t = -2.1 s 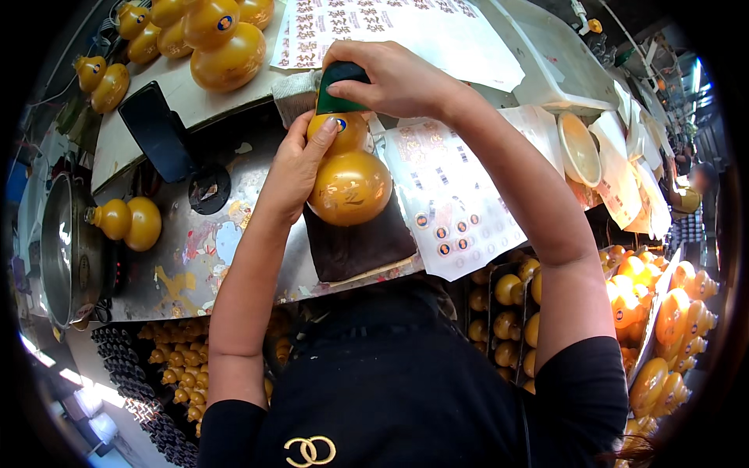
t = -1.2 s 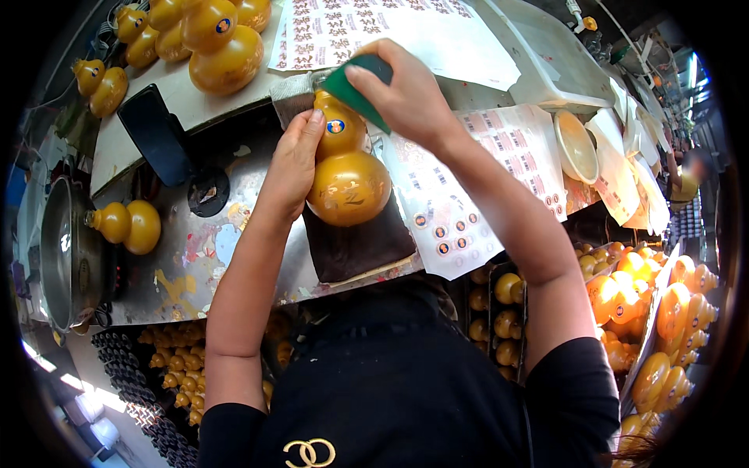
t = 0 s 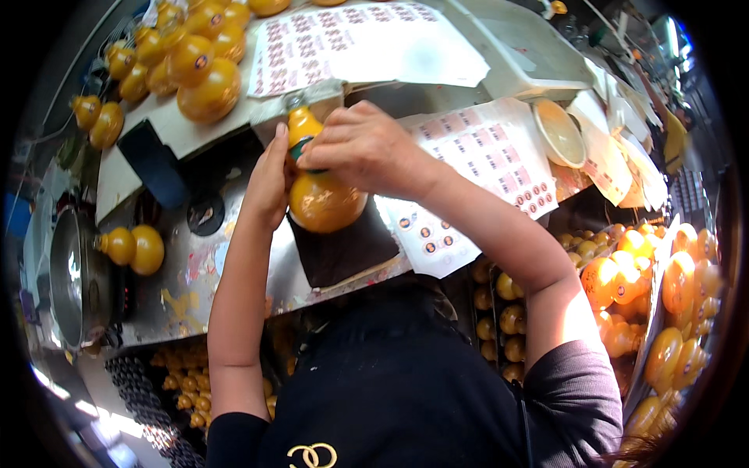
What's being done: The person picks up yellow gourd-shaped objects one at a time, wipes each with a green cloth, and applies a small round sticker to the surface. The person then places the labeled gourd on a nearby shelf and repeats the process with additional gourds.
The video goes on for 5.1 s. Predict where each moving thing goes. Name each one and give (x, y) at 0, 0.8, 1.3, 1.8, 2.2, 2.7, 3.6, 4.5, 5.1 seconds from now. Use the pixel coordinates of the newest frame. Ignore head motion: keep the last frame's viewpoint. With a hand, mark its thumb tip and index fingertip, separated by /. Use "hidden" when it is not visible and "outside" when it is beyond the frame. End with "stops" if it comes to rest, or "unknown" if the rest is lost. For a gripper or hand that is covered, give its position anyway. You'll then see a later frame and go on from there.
yellow gourd-shaped bottle: (322, 181) (316, 176) (322, 174) (320, 178) (321, 175) (316, 175) (289, 171) (320, 177) (321, 175)
green scraper card: (304, 152) (411, 185) (424, 134) (421, 123) (448, 145) (471, 200) (499, 291) (415, 261) (414, 253)
barcode decal sticker: hidden hidden hidden hidden hidden hidden (488, 237) (322, 204) (328, 205)
left hand: (284, 129)/(304, 134) (307, 246)/(269, 161) (335, 225)/(297, 173) (334, 221)/(300, 175) (329, 220)/(301, 171) (326, 220)/(282, 171) (282, 229)/(266, 178) (335, 224)/(297, 177) (337, 229)/(291, 172)
right hand: (331, 161)/(316, 162) (426, 154)/(410, 149) (405, 86)/(391, 77) (395, 77)/(378, 65) (427, 99)/(409, 95) (498, 248)/(493, 219) (497, 250)/(494, 244) (389, 205)/(339, 192) (375, 193)/(375, 155)

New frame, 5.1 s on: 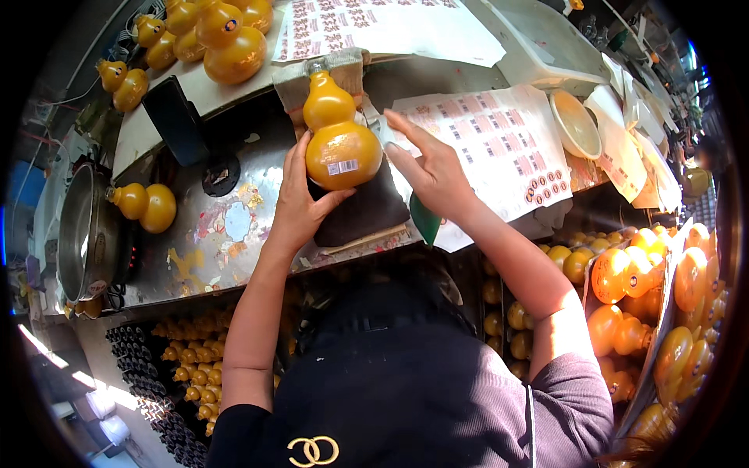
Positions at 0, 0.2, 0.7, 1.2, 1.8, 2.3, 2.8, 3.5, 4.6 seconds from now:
green scraper card: (425, 218) (416, 209) (415, 202) (416, 204) (412, 209) (409, 209) (375, 174) (404, 174) (404, 181)
left hand: (350, 191)/(310, 132) (342, 190)/(309, 131) (336, 154)/(317, 131) (340, 163)/(318, 130) (332, 137)/(320, 126) (341, 157)/(320, 125) (341, 166)/(316, 125) (323, 149)/(319, 125) (335, 133)/(319, 120)
right hand: (389, 153)/(392, 120) (355, 149)/(362, 139) (358, 155)/(362, 135) (361, 160)/(363, 135) (358, 163)/(365, 131) (361, 153)/(364, 137) (374, 180)/(385, 159) (393, 180)/(404, 168) (353, 137)/(366, 136)

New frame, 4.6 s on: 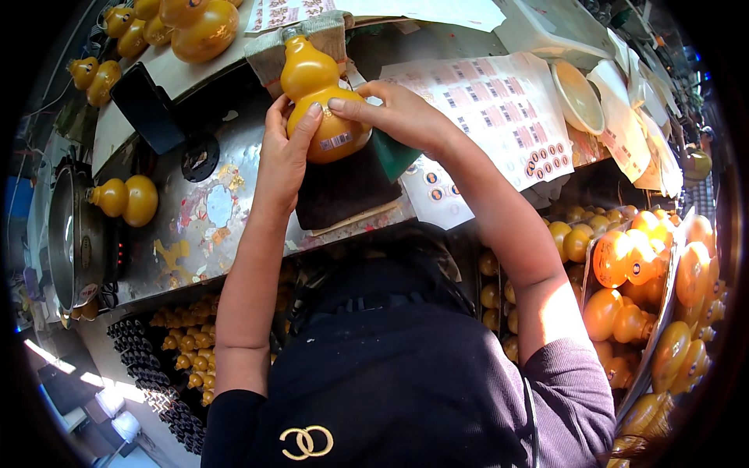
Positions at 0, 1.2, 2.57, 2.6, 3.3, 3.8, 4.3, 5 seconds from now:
green scraper card: (394, 154) (388, 165) (342, 89) (342, 87) (395, 109) (386, 141) (386, 136) (371, 107)
left hand: (315, 106)/(298, 92) (303, 108)/(296, 88) (298, 100)/(295, 87) (297, 100)/(294, 88) (304, 101)/(291, 88) (314, 101)/(297, 87) (306, 104)/(293, 87) (302, 105)/(302, 84)
right hand: (336, 109)/(351, 107) (350, 102)/(348, 108) (344, 90)/(334, 60) (343, 89)/(333, 58) (392, 69)/(384, 76) (339, 97)/(345, 114) (334, 100)/(349, 117) (368, 98)/(388, 86)

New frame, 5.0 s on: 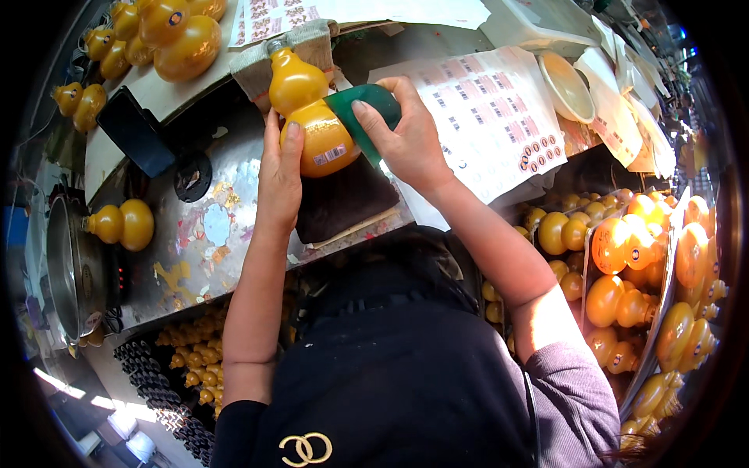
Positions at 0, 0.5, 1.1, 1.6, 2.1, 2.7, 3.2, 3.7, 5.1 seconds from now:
yellow gourd-shaped bottle: (312, 118) (317, 108) (318, 116) (319, 123) (316, 158) (71, 113) (104, 95) stops
yellow gourd-shaped bottle: (125, 225) (125, 225) (125, 225) (125, 225) (125, 225) (125, 225) (125, 225) (124, 223) (62, 255)
green scraper card: (362, 116) (306, 178) (321, 87) (379, 185) (415, 188) (411, 179) (415, 163) (394, 171) (397, 176)
left hand: (292, 120)/(290, 97) (281, 119)/(298, 103) (280, 123)/(291, 106) (285, 53)/(281, 41) (265, 128)/(269, 86) unknown
right hand: (359, 108)/(377, 93) (322, 197)/(308, 196) (315, 89)/(314, 65) (394, 195)/(387, 188) (413, 190)/(417, 182) (407, 187)/(413, 176) (422, 168)/(428, 154) (401, 176)/(406, 157) (401, 181)/(407, 164)

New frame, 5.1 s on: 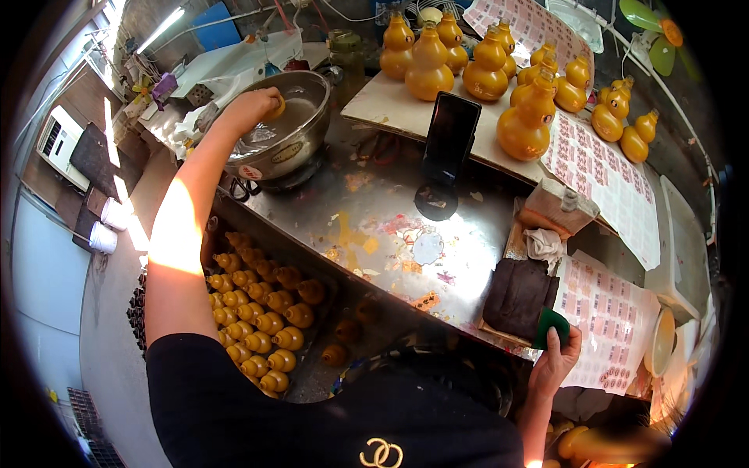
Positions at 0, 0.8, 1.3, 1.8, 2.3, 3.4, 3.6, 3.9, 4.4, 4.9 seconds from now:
yellow gourd-shaped bottle: (273, 106) (234, 131) (430, 161) (534, 245) stops
green scraper card: (552, 328) (554, 332) (556, 347) (533, 300) hidden hidden (575, 406) (573, 361) (539, 333) (551, 332)
barcode decal sticker: hidden hidden hidden hidden hidden (575, 389) (594, 363) (579, 308) (538, 284) (534, 283)
left hand: (269, 110)/(272, 108) (233, 98)/(223, 95) (429, 61)/(430, 65) (524, 287)/(557, 224) (524, 280)/(554, 243) (524, 286)/(537, 228) (525, 292)/(529, 228) (526, 291)/(538, 239) (527, 298)/(530, 241) (539, 262)/(532, 234)
right hand: (553, 332)/(563, 325) (555, 333)/(563, 325) (570, 306)/(560, 299) (544, 254)/(559, 237) (599, 375)/(607, 363) (579, 391)/(576, 392) (595, 372)/(591, 374) (584, 317)/(580, 320) (550, 285)/(547, 285) (559, 272)/(556, 268)

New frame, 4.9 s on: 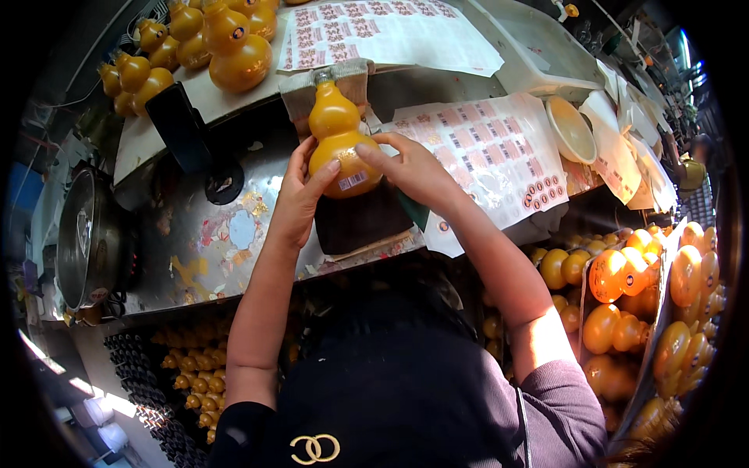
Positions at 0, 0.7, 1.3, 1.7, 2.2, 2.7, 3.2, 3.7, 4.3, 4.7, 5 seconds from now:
green scraper card: (414, 209) (413, 209) (411, 206) (412, 213) (408, 212) (407, 203) (412, 213) (411, 182) (371, 185) (396, 188) (343, 214)
left hand: (332, 160)/(320, 137) (343, 179)/(321, 140) (335, 171)/(319, 140) (340, 177)/(318, 138) (338, 170)/(320, 139) (329, 160)/(323, 139) (341, 180)/(317, 136) (338, 170)/(316, 135) (335, 169)/(312, 136) (333, 168)/(315, 136) (319, 160)/(316, 138)
right hand: (360, 153)/(376, 145) (359, 172)/(365, 143) (359, 159)/(367, 147) (359, 177)/(368, 148) (355, 162)/(372, 151) (357, 147)/(369, 150) (360, 174)/(371, 149) (403, 140)/(390, 147) (373, 183)/(387, 171) (395, 179)/(407, 175) (357, 221)/(355, 211)

